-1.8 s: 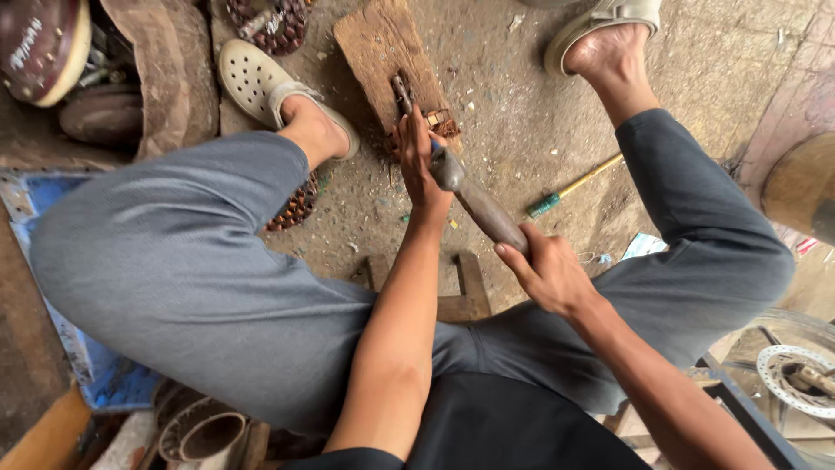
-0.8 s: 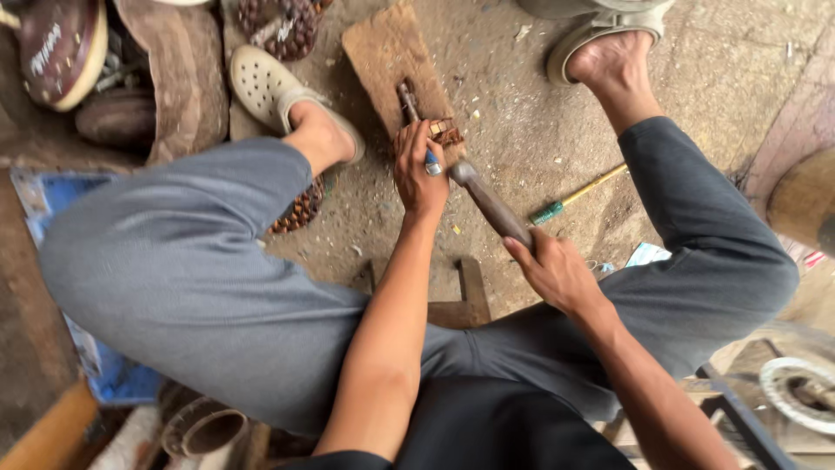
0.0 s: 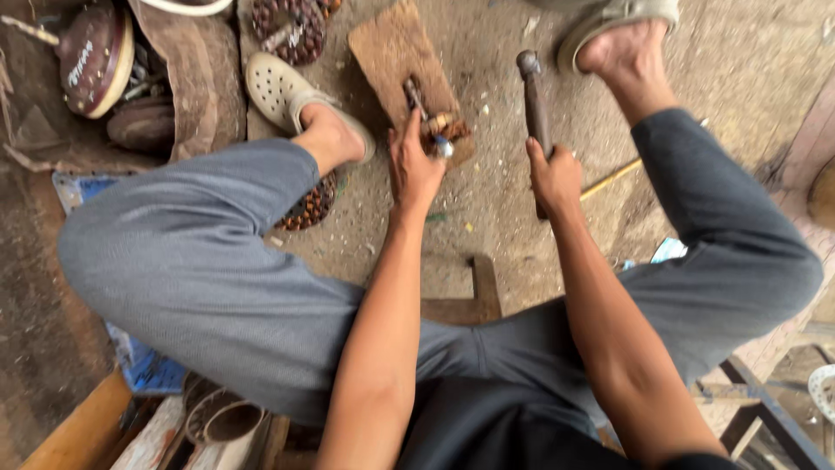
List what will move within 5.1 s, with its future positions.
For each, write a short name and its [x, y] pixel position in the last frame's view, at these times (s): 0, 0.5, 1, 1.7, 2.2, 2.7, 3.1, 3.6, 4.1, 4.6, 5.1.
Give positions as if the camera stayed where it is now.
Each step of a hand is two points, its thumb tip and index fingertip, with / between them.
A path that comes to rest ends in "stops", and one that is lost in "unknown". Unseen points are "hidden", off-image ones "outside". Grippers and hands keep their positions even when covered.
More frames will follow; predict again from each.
ball-peen hammer: [538, 124] [506, 154] stops
blue-handled chisel: [438, 144] [436, 146] [468, 130] [466, 174] [451, 176] [462, 178] [446, 183] [433, 188] [455, 184] [453, 171] [449, 175]
left hand: [436, 145]/[415, 112] [417, 130]/[410, 117] [429, 137]/[420, 124] [428, 145]/[417, 132] [421, 148]/[412, 135] [418, 147]/[409, 136] [418, 146]/[408, 135] [413, 145]/[405, 134] [425, 143]/[404, 121] stops
right hand: [525, 131]/[537, 151] [428, 152]/[439, 115] [472, 113]/[475, 115] [458, 178]/[458, 159] [447, 178]/[446, 160] [454, 177]/[455, 158] [442, 181]/[444, 166] [425, 193]/[435, 163] [468, 204]/[454, 178] [460, 191]/[456, 163] [464, 201]/[449, 163]

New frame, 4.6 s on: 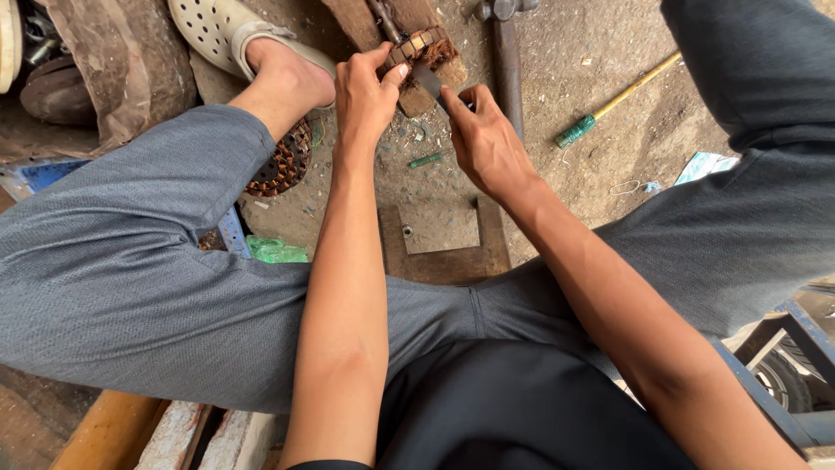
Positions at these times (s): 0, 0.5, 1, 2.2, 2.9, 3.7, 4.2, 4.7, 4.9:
blue-handled chisel: [441, 97] [439, 102] [439, 114] [436, 97] [441, 92] [419, 88] hidden hidden hidden
copper-wound motor stator with shaft: [416, 48] [415, 50] [417, 51] [406, 57] [405, 55] [400, 57] [418, 41] stops
left hand: [403, 68]/[382, 44] [404, 68]/[384, 42] [403, 72]/[385, 47] [397, 73]/[384, 45] [396, 73]/[382, 46] [382, 81]/[383, 44] [396, 64]/[395, 9] [394, 64]/[401, 42] [397, 62]/[398, 34]
right hand: [453, 121]/[444, 85] [460, 131]/[438, 87] [448, 140]/[442, 99] [456, 125]/[441, 100] [441, 103]/[433, 89] [432, 112]/[418, 90] [411, 96]/[415, 54] [402, 71]/[403, 60] [391, 76]/[390, 59]

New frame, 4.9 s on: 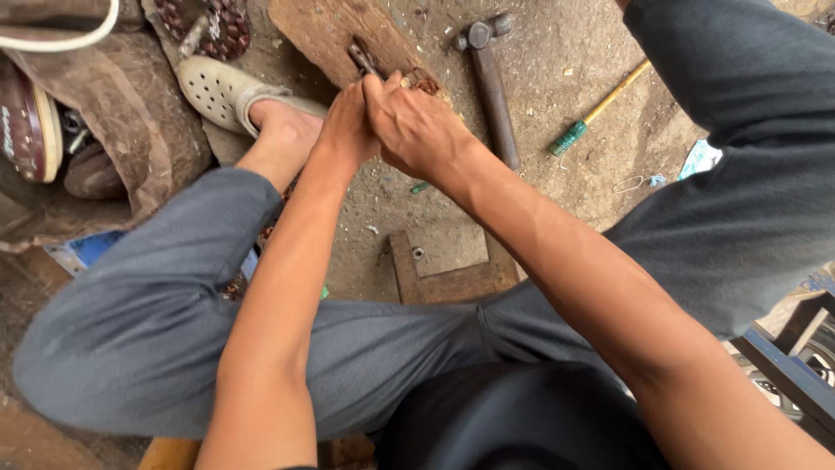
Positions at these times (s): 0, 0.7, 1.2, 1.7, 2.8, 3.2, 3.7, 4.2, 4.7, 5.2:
ball-peen hammer: [493, 94] [493, 88] [467, 174] [504, 135] [479, 130] [511, 123] [529, 122] [587, 167] [574, 165] [570, 159]
blue-handled chisel: hidden [405, 149] [414, 119] [423, 90] [423, 96] [424, 98] [416, 87] hidden hidden hidden
copper-wound motor stator with shaft: [404, 81] [399, 82] [399, 82] [399, 82] [399, 82] [399, 82] [399, 82] [422, 84] [416, 89] [416, 88]
left hand: [393, 99]/[390, 74] [396, 141]/[401, 94] [400, 116]/[402, 90] [415, 103]/[418, 67] [419, 105]/[421, 70] [422, 112]/[427, 74] [413, 118]/[415, 66] [435, 76]/[399, 77] [399, 108]/[397, 71] [398, 109]/[395, 93]
right hand: [386, 116]/[382, 101] [480, 110]/[511, 89] [486, 209]/[487, 161] [514, 178]/[524, 167] [501, 159]/[531, 156] [531, 172]/[537, 155] [532, 147]/[539, 158] [594, 174]/[576, 193] [579, 168]/[566, 190] [573, 162]/[560, 184]

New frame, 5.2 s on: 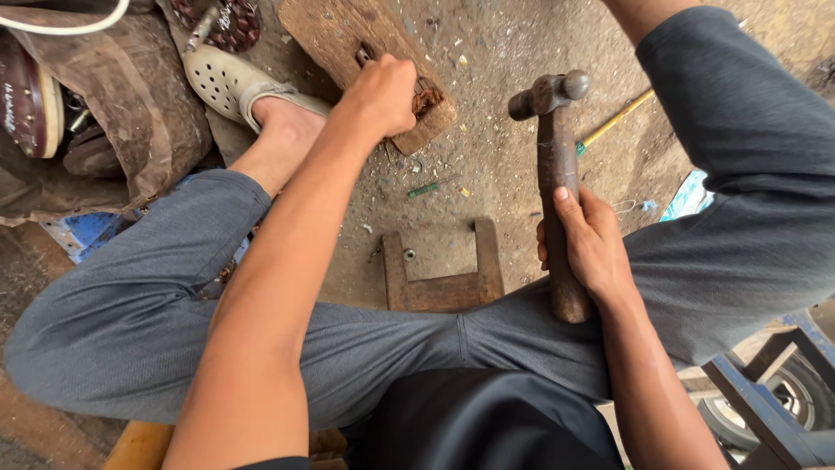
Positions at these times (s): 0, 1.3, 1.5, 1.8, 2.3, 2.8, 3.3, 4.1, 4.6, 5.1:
ball-peen hammer: [558, 183] [565, 195] [565, 196] [565, 195] [562, 196] [561, 198] [545, 198] [494, 184] [509, 187] [593, 224]
blue-handled chisel: hidden hidden hidden hidden [380, 122] [381, 130] [405, 130] [424, 108] [429, 108] [388, 88]
left hand: [395, 112]/[395, 96] [396, 100]/[384, 89] [403, 95]/[389, 79] [405, 103]/[390, 80] [387, 119]/[381, 114] [390, 114]/[388, 101] [407, 106]/[394, 73] [425, 98]/[407, 70] [428, 98]/[413, 74] [403, 71]/[393, 81]
right hand: [560, 188]/[546, 206] [558, 192]/[550, 207] [558, 193]/[548, 206] [556, 195]/[548, 210] [549, 198]/[548, 209] [534, 211]/[545, 211] [523, 231]/[543, 213] [499, 226]/[519, 193] [496, 220]/[518, 190] [569, 243]/[581, 242]

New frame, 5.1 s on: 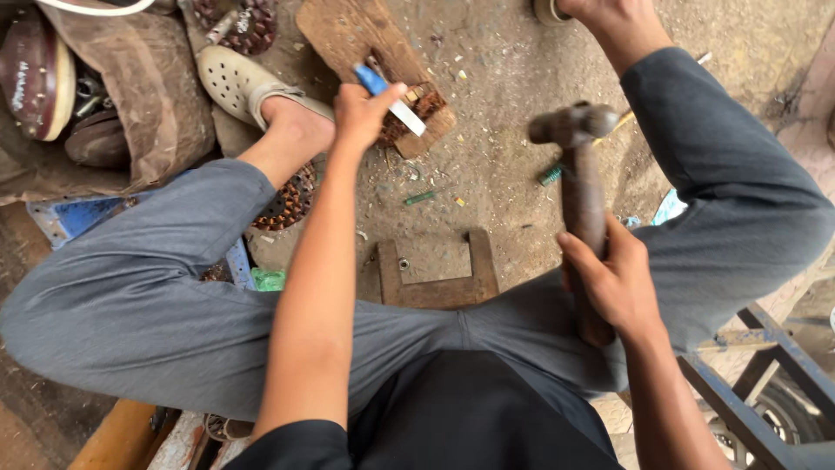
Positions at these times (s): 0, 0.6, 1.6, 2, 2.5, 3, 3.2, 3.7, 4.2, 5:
ball-peen hammer: [584, 213] [604, 207] [498, 106] [498, 106] [498, 106] [498, 106] [498, 106] [497, 108] [502, 130] [481, 214]
blue-handled chisel: [388, 98] [369, 104] [476, 156] [434, 154] [427, 150] [405, 154] [407, 150] [411, 154] [408, 142] [400, 113]
copper-wound motor stator with shaft: [412, 102] [412, 102] [404, 115] [407, 126] [411, 124] [414, 109] [416, 108] [411, 109] [412, 104] [411, 96]
left hand: [403, 83]/[392, 92] [383, 103]/[379, 88] [388, 145]/[358, 111] [382, 153]/[373, 124] [386, 152]/[381, 120] [401, 149]/[383, 100] [400, 139]/[390, 95] [415, 132]/[397, 101] [413, 123]/[395, 95] [410, 112]/[399, 86]
right hand: [561, 236]/[571, 237] [581, 218]/[583, 224] [469, 165]/[465, 144] [434, 170]/[425, 144] [426, 158]/[417, 140] [409, 169]/[404, 141] [408, 159]/[403, 134] [483, 144]/[533, 115] [512, 174]/[525, 184] [501, 255]/[516, 230]

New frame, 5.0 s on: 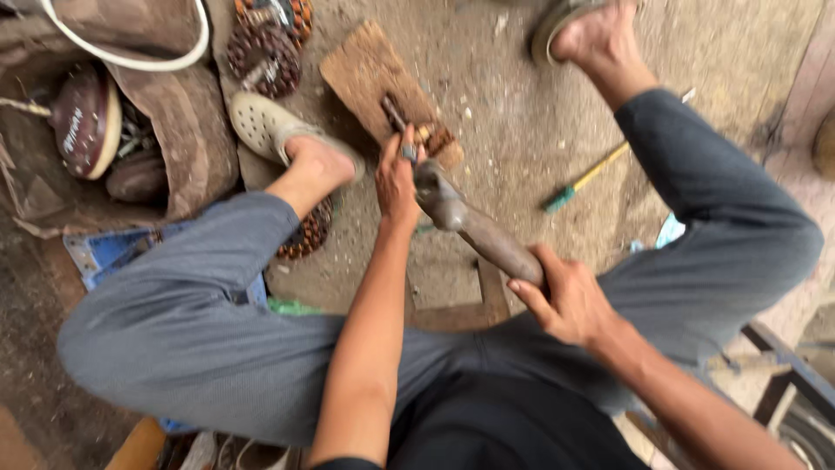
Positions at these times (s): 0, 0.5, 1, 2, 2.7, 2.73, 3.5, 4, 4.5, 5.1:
ball-peen hammer: [493, 243] [524, 131] [517, 154] stops
blue-handled chisel: [410, 151] [415, 140] [417, 159] [703, 226] [693, 215] [685, 212] [528, 197] [446, 171] stops
left hand: [419, 150]/[409, 126] [424, 135]/[421, 124] [421, 171]/[411, 187] [395, 154]/[384, 132] [382, 154]/[371, 122] [387, 155]/[375, 121] [398, 155]/[400, 127] [409, 155]/[409, 124] stops
right hand: [512, 281]/[524, 257] [519, 178]/[536, 169] [470, 200]/[472, 164] [741, 263]/[730, 254] [749, 250]/[733, 248] [736, 241]/[721, 241] [538, 211]/[553, 200] [451, 192]/[471, 183] [457, 197]/[472, 182] [457, 198]/[464, 165]

